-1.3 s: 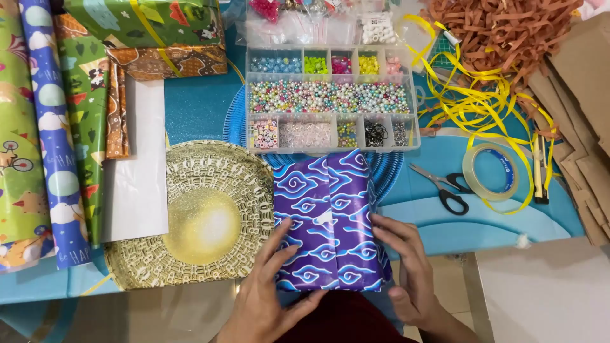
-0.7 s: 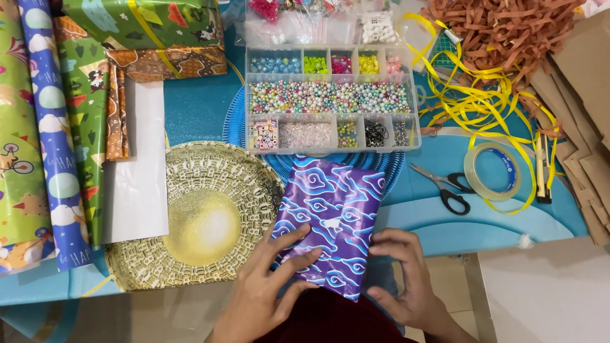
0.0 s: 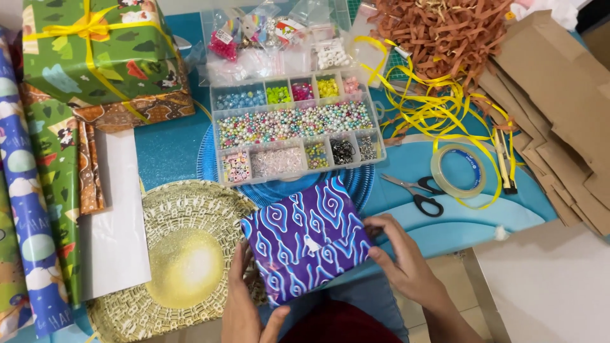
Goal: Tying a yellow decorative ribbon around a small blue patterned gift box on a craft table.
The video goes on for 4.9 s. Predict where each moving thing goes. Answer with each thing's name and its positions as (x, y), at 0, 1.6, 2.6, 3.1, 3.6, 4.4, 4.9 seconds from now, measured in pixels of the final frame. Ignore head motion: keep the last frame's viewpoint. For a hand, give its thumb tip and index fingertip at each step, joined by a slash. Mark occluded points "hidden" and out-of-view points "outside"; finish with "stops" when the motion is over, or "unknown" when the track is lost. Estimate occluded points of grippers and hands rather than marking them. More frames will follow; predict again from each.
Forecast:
blue patterned gift box: (307, 240) (317, 232) stops
length of yellow ribbon: hidden (454, 118) (399, 175) (336, 175) (359, 264) (330, 238) (322, 176)
left hand: (286, 308)/(236, 246) (288, 274)/(290, 250) (225, 276)/(245, 280) outside (174, 237)/(159, 220) (256, 244)/(257, 237) (287, 213)/(282, 219)
right hand: (371, 250)/(363, 226) (451, 117)/(452, 118) (601, 81)/(576, 85) unknown

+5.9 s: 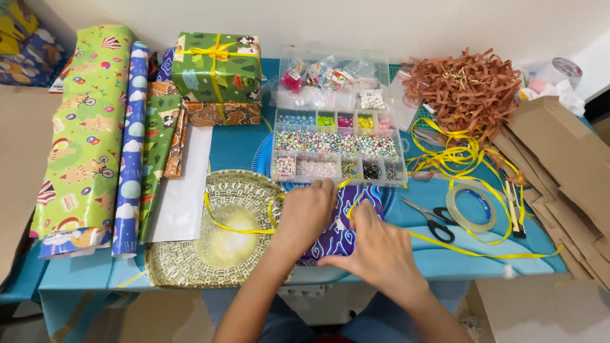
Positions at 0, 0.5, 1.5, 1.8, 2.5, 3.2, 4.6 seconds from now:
length of yellow ribbon: (349, 205) (340, 232) (348, 222) (353, 214) (341, 222) (333, 226) (335, 231)
left hand: (328, 191)/(325, 195) (287, 229)/(274, 249) (275, 216)/(273, 221) (330, 222)/(325, 213) (289, 216)/(288, 227) (283, 231)/(282, 235) (291, 233)/(295, 205)
right hand: (317, 266)/(356, 226) (388, 229)/(396, 247) (408, 215)/(404, 230) (397, 209)/(393, 224) (393, 222)/(394, 224) (384, 234)/(381, 224) (380, 233)/(366, 193)

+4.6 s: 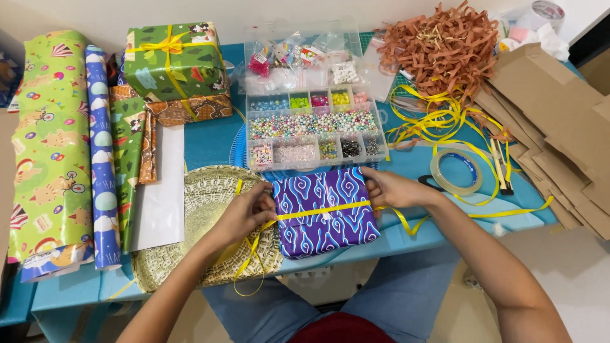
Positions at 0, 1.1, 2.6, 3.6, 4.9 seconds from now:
blue patterned gift box: (325, 212) (332, 188) stops
length of yellow ribbon: (324, 211) (397, 214) (366, 2) outside (442, 36)
left hand: (278, 218)/(278, 190) (251, 188)/(257, 186) (345, 30)/(344, 9) outside outside
right hand: (367, 207)/(350, 168) (383, 180)/(383, 174) (407, 42)/(389, 23) outside outside

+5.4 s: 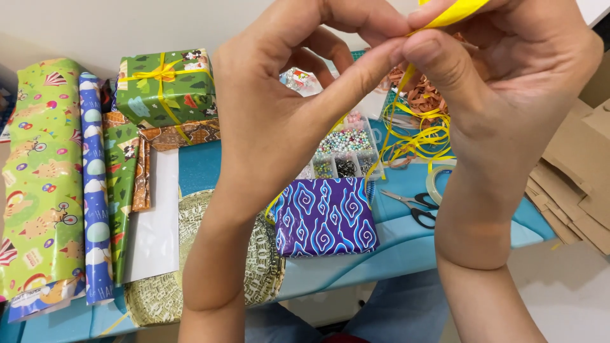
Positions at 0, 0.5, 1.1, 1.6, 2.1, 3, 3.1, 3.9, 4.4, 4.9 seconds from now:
length of yellow ribbon: (414, 52) (391, 64) (380, 69) (322, 172) (328, 209) (326, 203) (328, 203) (383, 193) (248, 229) (400, 191)
left hand: (407, 42)/(396, 35) (387, 34)/(403, 3) (395, 32)/(396, 21) (278, 187)/(279, 185) (345, 333)/(340, 331) (297, 228)/(274, 209) (307, 224)/(290, 208) (195, 197)/(161, 190) (332, 262)/(318, 222) (340, 267)/(317, 219)
right hand: (406, 25)/(425, 22) (405, 41)/(413, 38) (397, 50)/(407, 45) outside (373, 44)/(380, 48) (350, 176)/(362, 168) (346, 212)/(356, 192) (476, 155)/(474, 144) (375, 214)/(374, 204) (433, 190)/(431, 192)

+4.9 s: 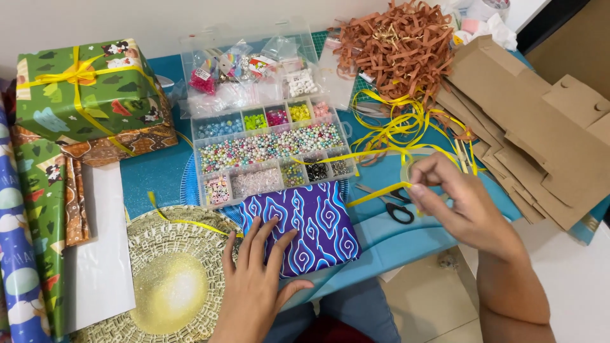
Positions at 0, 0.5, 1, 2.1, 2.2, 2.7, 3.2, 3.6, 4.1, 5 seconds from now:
blue patterned gift box: (301, 230) (303, 232) (303, 232) (303, 232) (303, 232) (303, 232) (303, 232) (303, 232) (306, 228) (306, 252)
length of yellow ribbon: (376, 194) (379, 195) (352, 182) (310, 214) (305, 214) (301, 221) (301, 220) (302, 223) (305, 220) (308, 255)
left hand: (318, 280)/(288, 231) (313, 218)/(321, 240) (131, 228)/(133, 272) (257, 221)/(251, 225) (246, 221)/(243, 235) (237, 235)/(242, 244) (243, 242)/(241, 243) (236, 238)/(239, 250) (250, 239)/(250, 240) (251, 246)/(258, 225)
right hand: (410, 191)/(408, 192) (505, 108)/(514, 107) (552, 94)/(557, 99) (362, 200)/(362, 216) (364, 201)/(362, 218) (361, 210)/(361, 218) (361, 212)/(362, 220) (365, 206)/(368, 217) (357, 219)/(344, 195) (351, 226)/(339, 201)

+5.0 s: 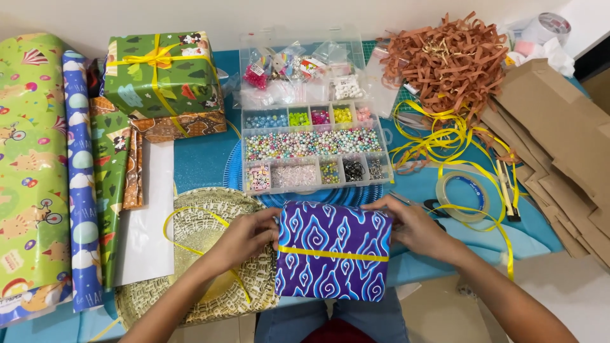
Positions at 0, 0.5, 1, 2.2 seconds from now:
blue patterned gift box: (334, 251) (344, 241) (338, 229) (338, 229)
length of yellow ribbon: (334, 254) (446, 206) (408, 236) (444, 162)
left hand: (280, 237)/(289, 219) (288, 237)/(303, 246) (243, 227)/(249, 216) (304, 144)/(331, 119)
right hand: (378, 232)/(370, 206) (390, 267)/(390, 255) (405, 221)/(404, 212) (483, 132)/(429, 128)

